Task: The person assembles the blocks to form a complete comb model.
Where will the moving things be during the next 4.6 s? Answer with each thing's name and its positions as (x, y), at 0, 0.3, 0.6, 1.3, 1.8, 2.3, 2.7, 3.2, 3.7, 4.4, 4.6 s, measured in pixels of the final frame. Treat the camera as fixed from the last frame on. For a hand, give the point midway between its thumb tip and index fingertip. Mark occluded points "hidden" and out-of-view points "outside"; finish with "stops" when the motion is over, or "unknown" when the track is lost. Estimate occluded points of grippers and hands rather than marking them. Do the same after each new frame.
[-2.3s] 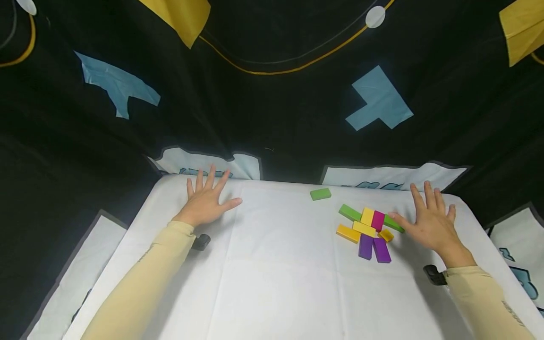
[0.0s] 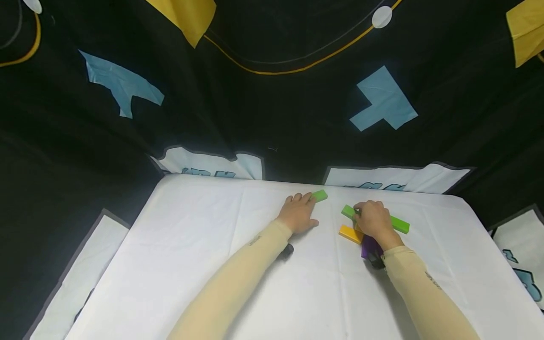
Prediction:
light green rectangular block: (319, 196) (309, 198) (302, 203) (302, 204) (300, 207) stops
green rectangular block: (350, 213) (349, 213) (347, 214) (346, 212) (343, 210) (341, 210) (340, 208) (332, 201) (322, 194) (309, 189) (305, 189)
left hand: (310, 208) (305, 213) (302, 217) (297, 201) (294, 206) stops
right hand: (347, 211) (344, 211) (342, 210) (342, 214) (335, 210) (334, 209) (332, 209) (326, 200) (316, 195) (303, 188) (300, 189)

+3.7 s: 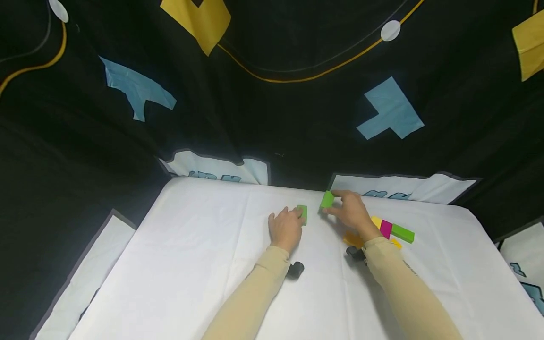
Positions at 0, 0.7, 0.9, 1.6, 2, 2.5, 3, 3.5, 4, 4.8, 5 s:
green rectangular block: (327, 200) (314, 194) (310, 194) (305, 196) stops
left hand: (297, 214) (298, 213) (298, 214) (298, 213) (298, 213) (298, 213) (298, 212) (298, 212) (298, 212) (293, 204) (291, 202)
right hand: (321, 201) (308, 194) (305, 194) (300, 195) (301, 194) (301, 194) (299, 194) (299, 194) (298, 194) (307, 189) (317, 191)

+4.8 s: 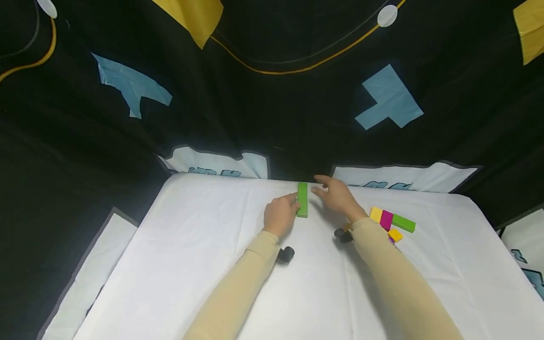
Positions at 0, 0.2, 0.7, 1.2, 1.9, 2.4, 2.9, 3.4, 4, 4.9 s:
long orange-yellow block: (349, 228) (349, 228) (349, 228) (355, 231) (348, 234) (346, 235) (345, 234) (335, 230) (321, 230) (307, 228)
right hand: (307, 183) (317, 185) (342, 207) (348, 230) (340, 237) (338, 234) (335, 235) (327, 231) (313, 230) (298, 229)

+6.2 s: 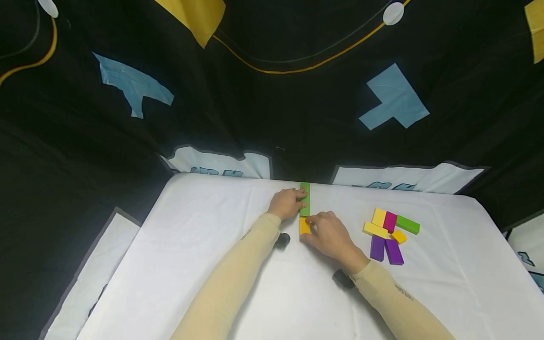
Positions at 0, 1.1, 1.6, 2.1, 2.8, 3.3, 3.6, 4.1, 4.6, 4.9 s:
right hand: (296, 229) (298, 229) (298, 228) (316, 222) (364, 218) (389, 219) (399, 224) (403, 232) (397, 237) (397, 237)

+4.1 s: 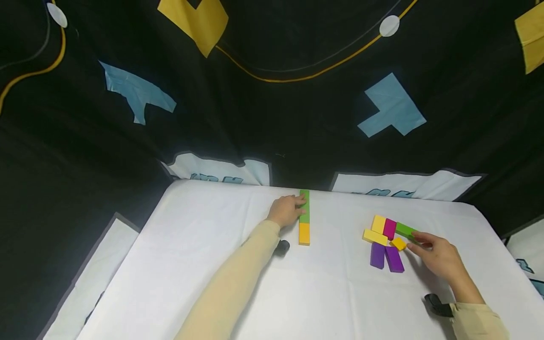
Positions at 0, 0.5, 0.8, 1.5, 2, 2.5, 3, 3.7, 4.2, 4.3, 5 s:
small orange-yellow square block: (399, 244) (399, 244) (399, 243) (399, 242) (403, 243) (404, 243) (402, 238) (382, 236) (364, 238) (360, 239) (334, 246)
right hand: (403, 238) (397, 244) (397, 243) (394, 241) (395, 242) (394, 243) (391, 238) (372, 236) (353, 237) (349, 238) (322, 245)

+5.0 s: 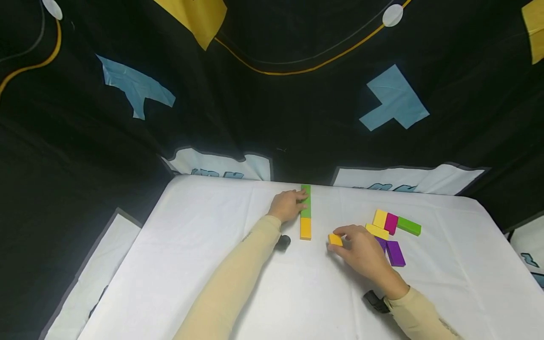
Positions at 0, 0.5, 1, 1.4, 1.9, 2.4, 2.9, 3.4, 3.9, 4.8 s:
small orange-yellow square block: (335, 241) (322, 244) (313, 246) (310, 248) (309, 249) (306, 245) stops
right hand: (323, 240) (311, 245) (302, 248) (299, 250) (303, 249) (301, 246) (300, 245) (302, 243) (328, 231) (370, 228)

